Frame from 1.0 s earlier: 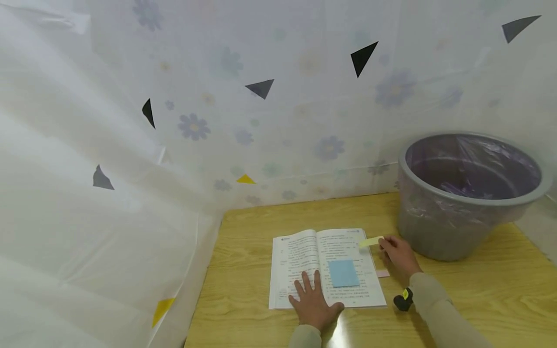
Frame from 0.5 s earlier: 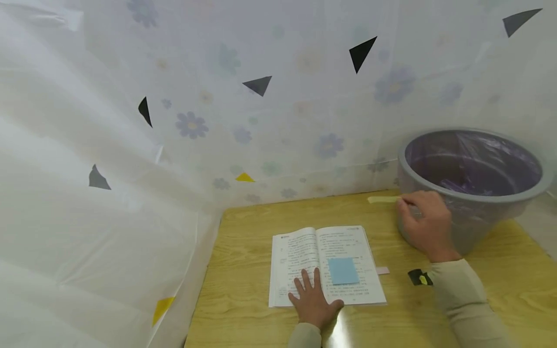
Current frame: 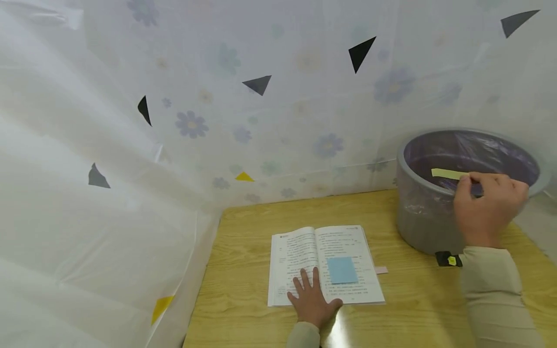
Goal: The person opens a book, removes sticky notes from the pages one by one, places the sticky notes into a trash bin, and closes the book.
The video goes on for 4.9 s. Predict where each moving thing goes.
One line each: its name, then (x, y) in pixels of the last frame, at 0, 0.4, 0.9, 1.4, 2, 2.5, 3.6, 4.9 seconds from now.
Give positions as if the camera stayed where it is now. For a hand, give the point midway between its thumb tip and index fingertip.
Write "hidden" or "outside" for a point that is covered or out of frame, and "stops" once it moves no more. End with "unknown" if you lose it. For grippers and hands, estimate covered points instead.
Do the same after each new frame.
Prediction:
right hand: (471, 171) (476, 175) (478, 171) (472, 170) (374, 238) (350, 282) (355, 273) unknown

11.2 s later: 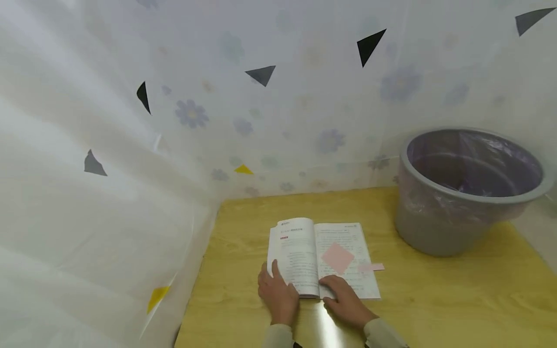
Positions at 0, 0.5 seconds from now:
left hand: (287, 272) (320, 279)

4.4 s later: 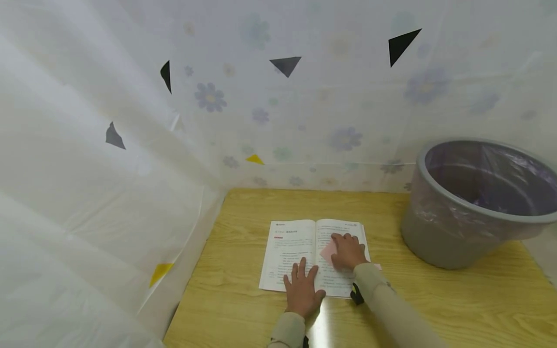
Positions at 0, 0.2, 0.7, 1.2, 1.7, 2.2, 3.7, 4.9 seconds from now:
pink square sticky note: (333, 253) (333, 253) (333, 254) (333, 254) (333, 255) (334, 255) (430, 176) (464, 168)
right hand: (336, 246) (335, 248) (337, 248) (338, 249) (338, 248) (339, 244) (451, 172) (488, 171)

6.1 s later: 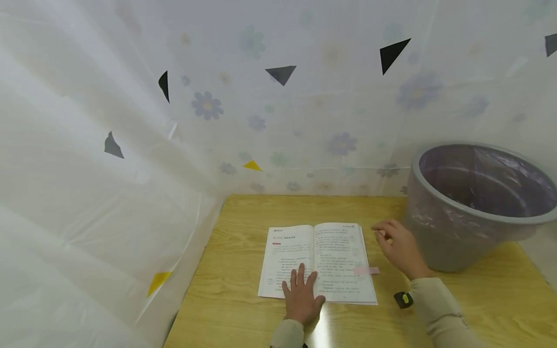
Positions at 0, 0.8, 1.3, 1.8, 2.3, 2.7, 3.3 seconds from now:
pink sticky strip: (367, 271) (367, 271) (363, 270) (367, 268) (368, 268) (368, 268) (411, 213)
right hand: (376, 232) (366, 266) (369, 271) (373, 269) (374, 268) (378, 266) (418, 219)

